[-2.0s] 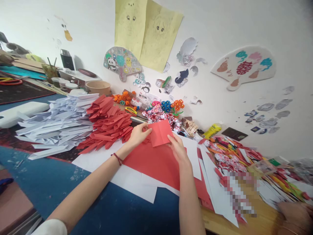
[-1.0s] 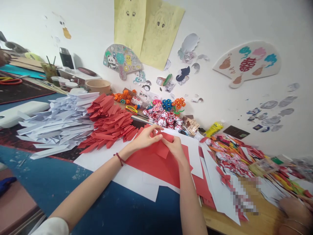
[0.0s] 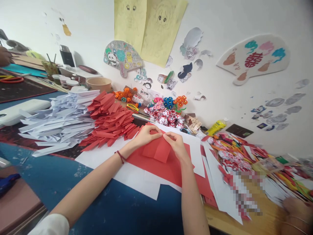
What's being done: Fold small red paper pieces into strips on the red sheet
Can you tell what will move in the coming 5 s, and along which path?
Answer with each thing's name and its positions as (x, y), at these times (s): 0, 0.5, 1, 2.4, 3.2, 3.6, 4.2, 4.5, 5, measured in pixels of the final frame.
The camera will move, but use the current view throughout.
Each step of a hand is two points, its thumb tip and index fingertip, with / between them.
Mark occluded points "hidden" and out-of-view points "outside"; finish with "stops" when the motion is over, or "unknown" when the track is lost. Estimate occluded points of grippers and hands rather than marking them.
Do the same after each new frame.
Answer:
small red paper square: (158, 147) (157, 148) (159, 147) (161, 138) (163, 137) (164, 135) (162, 132) (163, 131) (158, 146)
left hand: (164, 134)/(162, 135) (163, 134)/(162, 136) (163, 131)/(163, 133) (160, 129)/(157, 134) (162, 130)/(155, 135) (162, 132)/(156, 136) (162, 130)/(157, 128) (161, 130)/(156, 124) (160, 134)/(160, 133)
right hand: (165, 135)/(162, 137) (163, 136)/(162, 138) (165, 134)/(163, 135) (167, 134)/(164, 136) (168, 133)/(167, 133) (167, 135)/(165, 135) (171, 132)/(173, 125) (169, 134)/(167, 133) (162, 139)/(161, 134)

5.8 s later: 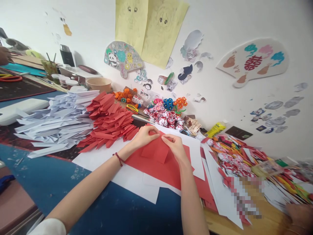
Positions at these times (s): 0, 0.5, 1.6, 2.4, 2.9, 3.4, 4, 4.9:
small red paper square: (156, 148) (159, 148) (159, 147) (159, 143) (160, 139) (162, 138) stops

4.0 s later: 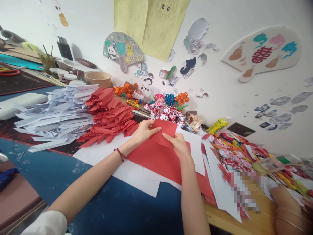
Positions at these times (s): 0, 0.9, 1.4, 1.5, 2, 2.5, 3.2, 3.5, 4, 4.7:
small red paper square: (163, 133) (163, 132) (164, 132) (164, 132) (164, 131) (164, 130) (162, 132) (162, 133) (162, 131) (154, 122)
left hand: (163, 128)/(161, 128) (163, 131)/(160, 131) (162, 131)/(156, 135) (162, 131)/(155, 135) (163, 130)/(157, 134) (162, 127)/(159, 130) (161, 128)/(158, 130) (162, 128)/(156, 134) (162, 128)/(154, 131) (151, 116)/(148, 123)
right hand: (164, 134)/(163, 130) (164, 133)/(164, 132) (165, 133)/(166, 134) (165, 133)/(166, 134) (166, 131)/(167, 133) (168, 130)/(166, 133) (168, 129)/(161, 136) (166, 130)/(159, 140) (165, 131)/(165, 134) (164, 133)/(165, 130)

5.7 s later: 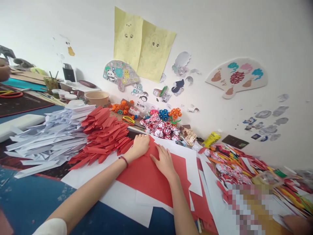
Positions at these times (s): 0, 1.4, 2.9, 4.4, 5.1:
small red paper square: (152, 147) (151, 148) (159, 143) (160, 146) (155, 150)
left hand: (148, 145)/(147, 138) (149, 150)/(146, 138) (154, 145)/(157, 142) (154, 146)/(157, 140) (154, 145)/(150, 148)
right hand: (152, 154)/(156, 145) (152, 155)/(155, 146) (163, 146)/(163, 149) (158, 150)/(161, 154) (163, 154)/(162, 153)

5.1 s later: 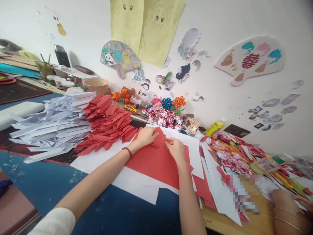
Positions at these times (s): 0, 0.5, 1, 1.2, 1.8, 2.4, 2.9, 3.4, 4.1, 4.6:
small red paper square: (159, 138) (159, 137) (160, 137) (159, 138) (158, 139) (164, 131) (163, 132) (165, 130) (165, 132) (163, 133)
left hand: (158, 133)/(153, 136) (161, 134)/(158, 136) (159, 132)/(159, 133) (158, 133)/(156, 134) (156, 138)/(152, 138) (160, 130)/(160, 131) (158, 131)/(156, 130) (159, 131)/(158, 131) (161, 132)/(160, 126) (167, 139)/(164, 119)
right hand: (167, 142)/(166, 140) (164, 144)/(164, 141) (164, 144)/(164, 140) (163, 144)/(164, 140) (163, 143)/(164, 140) (169, 133)/(169, 136) (167, 134)/(167, 139) (166, 134)/(168, 141) (164, 137)/(165, 144) (162, 137)/(165, 145)

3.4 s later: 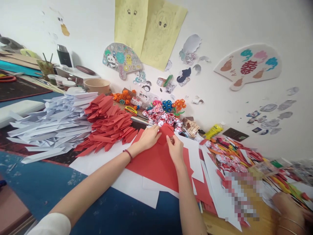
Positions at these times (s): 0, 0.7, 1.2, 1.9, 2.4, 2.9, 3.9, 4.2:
left hand: (160, 133)/(159, 133) (163, 134)/(162, 129) (169, 141)/(166, 122) (168, 138)/(167, 122) (167, 137)/(166, 124) (167, 138)/(167, 129) (169, 138)/(172, 129) (169, 138)/(173, 130)

